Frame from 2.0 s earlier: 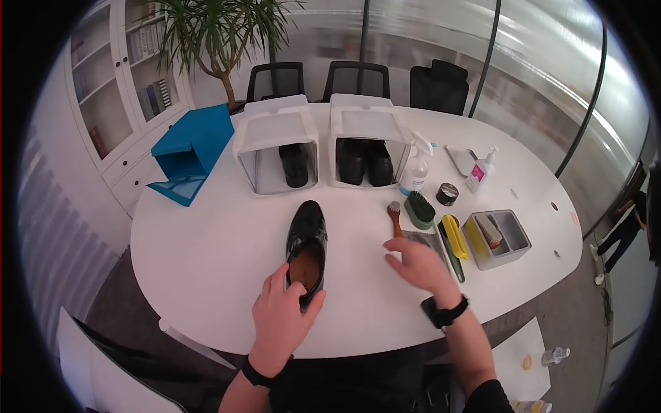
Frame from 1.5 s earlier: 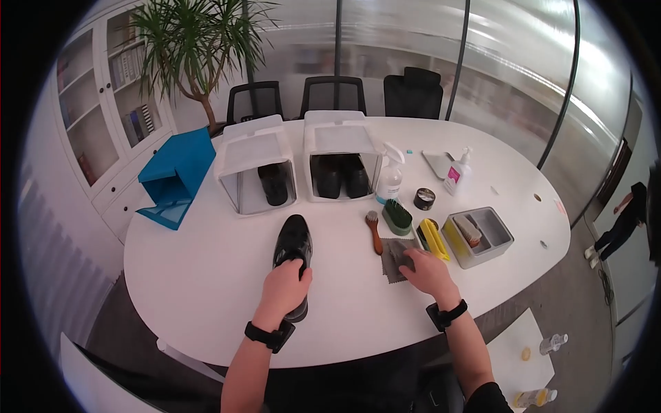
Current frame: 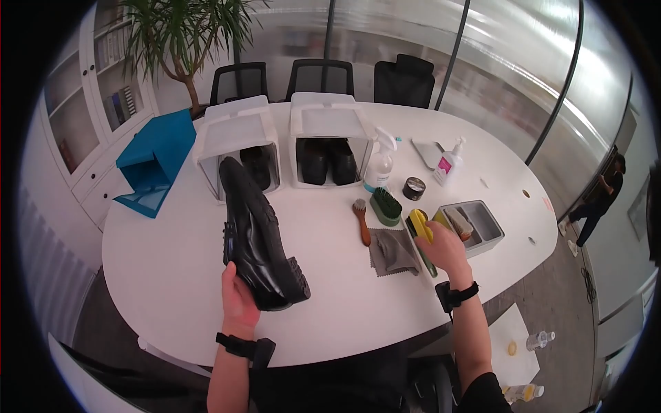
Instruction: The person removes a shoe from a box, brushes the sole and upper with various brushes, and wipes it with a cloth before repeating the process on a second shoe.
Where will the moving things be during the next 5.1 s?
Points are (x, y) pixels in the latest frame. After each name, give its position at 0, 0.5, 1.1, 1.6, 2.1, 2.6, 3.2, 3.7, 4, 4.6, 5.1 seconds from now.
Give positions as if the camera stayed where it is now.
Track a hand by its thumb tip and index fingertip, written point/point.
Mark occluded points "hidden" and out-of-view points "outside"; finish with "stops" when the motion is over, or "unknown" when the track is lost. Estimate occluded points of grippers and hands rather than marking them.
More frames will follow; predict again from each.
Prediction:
black leather lace-up shoe: (256, 237) (258, 241) (262, 244) (261, 242) (263, 252) (259, 249) (251, 246) (257, 245) (262, 249) (266, 253) (287, 274)
green oval scrub brush: (385, 206) (385, 206) (385, 206) (385, 205) (384, 205) (361, 225) (292, 296) (294, 318) (296, 284) (296, 238) (297, 197)
left hand: (228, 261)/(246, 244) (246, 269)/(252, 250) (263, 271)/(263, 252) (260, 274)/(259, 254) (229, 275)/(256, 259) (240, 274)/(259, 258) (240, 272)/(243, 254) (236, 268)/(262, 256) (236, 268)/(262, 255) (246, 272)/(261, 254) (272, 296)/(271, 266)
right hand: (420, 237)/(428, 223) (415, 241)/(426, 226) (399, 228)/(414, 211) (384, 216)/(401, 204) (382, 224)/(398, 207) (375, 217)/(377, 194) (284, 313)/(275, 263) (295, 340)/(268, 312) (293, 311)/(273, 281) (286, 262)/(278, 222) (284, 221)/(287, 171)

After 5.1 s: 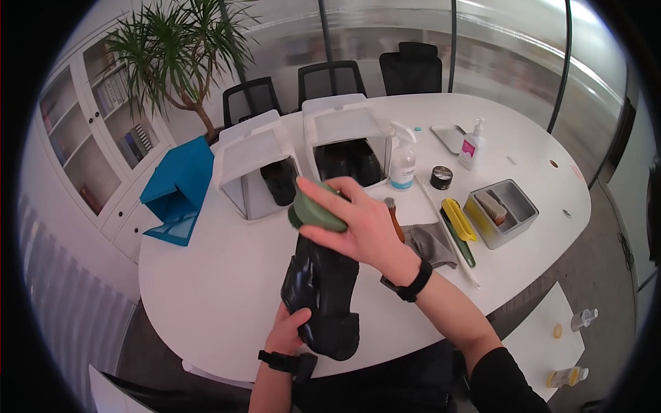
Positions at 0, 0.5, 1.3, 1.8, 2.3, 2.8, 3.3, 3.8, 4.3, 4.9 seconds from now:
black leather lace-up shoe: (321, 286) (303, 274) (297, 267) (263, 266) (277, 261) (296, 267) (283, 252) (297, 255) (310, 255) (299, 244)
green oval scrub brush: (317, 210) (326, 233) (333, 217) (316, 291) (317, 305) (329, 310) (340, 257) (326, 292) (315, 202) (338, 180)
left hand: (308, 310)/(305, 279) (281, 298)/(300, 278) (268, 297)/(299, 276) (261, 290)/(270, 275) (256, 282)/(274, 266) (277, 282)/(293, 265) (288, 281)/(298, 269) (287, 272)/(305, 278) (309, 283)/(318, 289) (259, 261)/(289, 245)
right hand: (307, 236)/(301, 187) (316, 257)/(310, 210) (326, 211)/(337, 183) (316, 288)/(314, 251) (316, 329)/(292, 296) (331, 332)/(303, 304) (337, 271)/(335, 220) (332, 308)/(301, 294) (314, 224)/(298, 181) (336, 167)/(335, 144)

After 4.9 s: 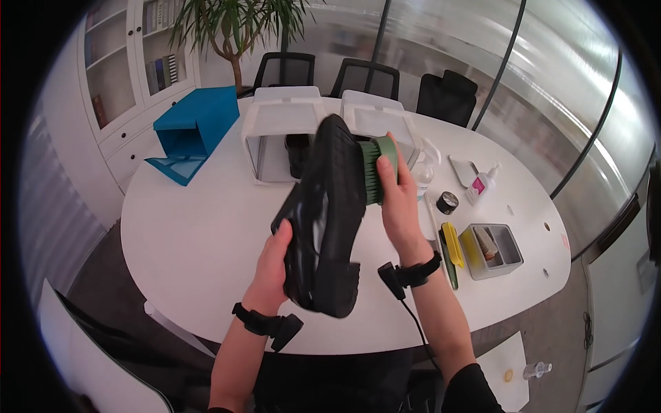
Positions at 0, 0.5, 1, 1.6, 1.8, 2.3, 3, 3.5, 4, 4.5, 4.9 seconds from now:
black leather lace-up shoe: (324, 215) (310, 218) (299, 224) (303, 238) (300, 237) (326, 266) (306, 243) (315, 252) (300, 251) (346, 241) (325, 258)
green oval scrub brush: (378, 169) (365, 242) (327, 282) (355, 251) (349, 264) (383, 186) (390, 230) (379, 228) (330, 258) (291, 261) (358, 225)
left hand: (282, 218)/(311, 213) (274, 214)/(303, 198) (268, 224)/(293, 214) (269, 247)/(291, 230) (268, 251)/(289, 234) (295, 307)/(302, 284) (293, 284)/(294, 281) (342, 290)/(320, 291) (327, 291)/(322, 296) (341, 289)/(340, 283) (331, 291)/(331, 284)
right hand: (384, 157)/(383, 137) (362, 243)/(384, 207) (322, 292)/(319, 283) (340, 278)/(348, 229) (337, 295)/(338, 244) (375, 200)/(391, 171) (387, 229)/(396, 208) (371, 244)/(384, 207) (327, 282)/(325, 233) (292, 282)/(278, 245) (353, 247)/(346, 212)

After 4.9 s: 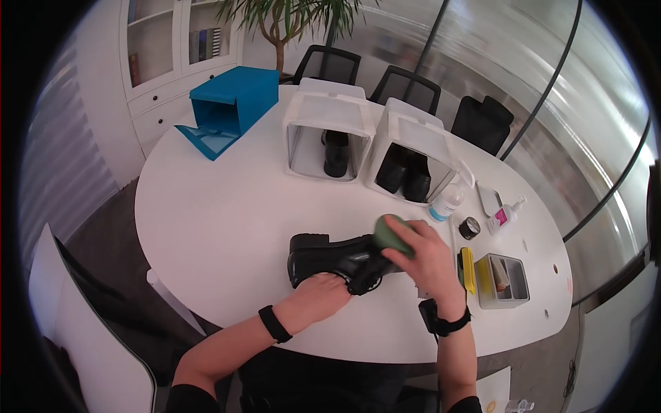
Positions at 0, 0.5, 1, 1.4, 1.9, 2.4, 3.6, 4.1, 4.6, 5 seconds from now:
black leather lace-up shoe: (348, 261) (336, 251) (331, 206) (330, 213) (325, 213) (320, 218) (295, 219) (297, 216) (298, 219) (296, 224)
green oval scrub brush: (393, 236) (380, 229) (451, 240) (447, 242) (445, 242) (442, 249) stops
yellow loop-handled brush: (468, 271) (468, 271) (468, 271) (468, 271) (468, 271) (467, 262) (339, 244) (332, 225) (325, 204) (341, 251)
left hand: (348, 295)/(348, 288) (350, 289)/(332, 289) (303, 217)/(321, 198) (300, 227)/(318, 211) (311, 239)/(316, 213) (312, 226)/(318, 213) (311, 232)/(312, 225) (315, 232)/(319, 230) (318, 231)/(322, 228) (307, 230)/(307, 230)
right hand: (383, 257)/(383, 221) (373, 253)/(377, 218) (469, 235)/(447, 229) (459, 238)/(445, 234) (441, 250)/(460, 237) (465, 271)/(473, 268) (341, 261)/(358, 223) (332, 247)/(344, 202) (327, 224)/(344, 184) (349, 272)/(352, 228)

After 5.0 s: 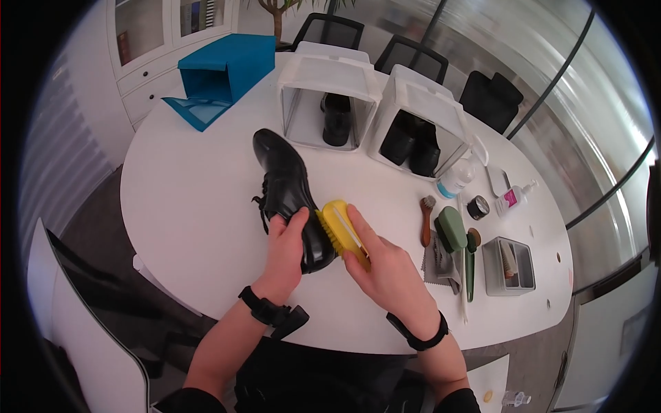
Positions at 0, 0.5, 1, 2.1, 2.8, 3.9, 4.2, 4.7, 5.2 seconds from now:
black leather lace-up shoe: (290, 199) (293, 201) (293, 201) (370, 192) (340, 179) (358, 228) (349, 227) (349, 217) (347, 218)
yellow loop-handled brush: (342, 231) (370, 223) (390, 248) (464, 159) (434, 213) (438, 208) (438, 216) (464, 215) (460, 216)
left hand: (302, 206)/(303, 206) (300, 207)/(297, 200) (299, 208)/(297, 201) (348, 264)/(358, 238) (316, 218)/(327, 201) (339, 208)/(331, 235) (337, 217)/(329, 217) (322, 207)/(323, 207) (311, 209)/(313, 210)
right hand: (351, 256)/(355, 205) (373, 249)/(392, 203) (392, 277)/(402, 227) (442, 192)/(484, 147) (397, 241)/(443, 204) (431, 214)/(424, 206) (429, 225)/(427, 213) (447, 224)/(454, 211) (436, 230)/(456, 212)

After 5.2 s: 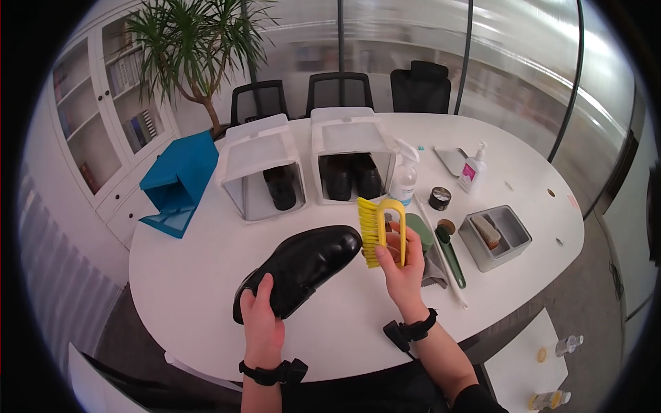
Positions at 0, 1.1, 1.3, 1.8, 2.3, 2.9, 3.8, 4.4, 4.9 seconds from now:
black leather lace-up shoe: (297, 271) (281, 269) (283, 256) (281, 257) (309, 270) (262, 259) (294, 274) (295, 274) (268, 279)
yellow loop-handled brush: (381, 231) (325, 254) (320, 246) (312, 248) (327, 265) (352, 269) (344, 297) (315, 273) (341, 293)
left hand: (266, 275)/(270, 275) (302, 286)/(296, 281) (307, 277)/(301, 273) (310, 284)/(310, 276) (307, 287)/(312, 275) (282, 284)/(279, 262) (272, 241)/(283, 246) (260, 239)/(277, 240) (275, 247)/(281, 251)
right hand: (376, 248)/(392, 224) (333, 273)/(336, 251) (327, 263)/(328, 241) (317, 269)/(321, 241) (344, 283)/(350, 260) (355, 287)/(352, 258) (340, 300)/(309, 273) (328, 280)/(306, 254) (352, 317)/(328, 282)

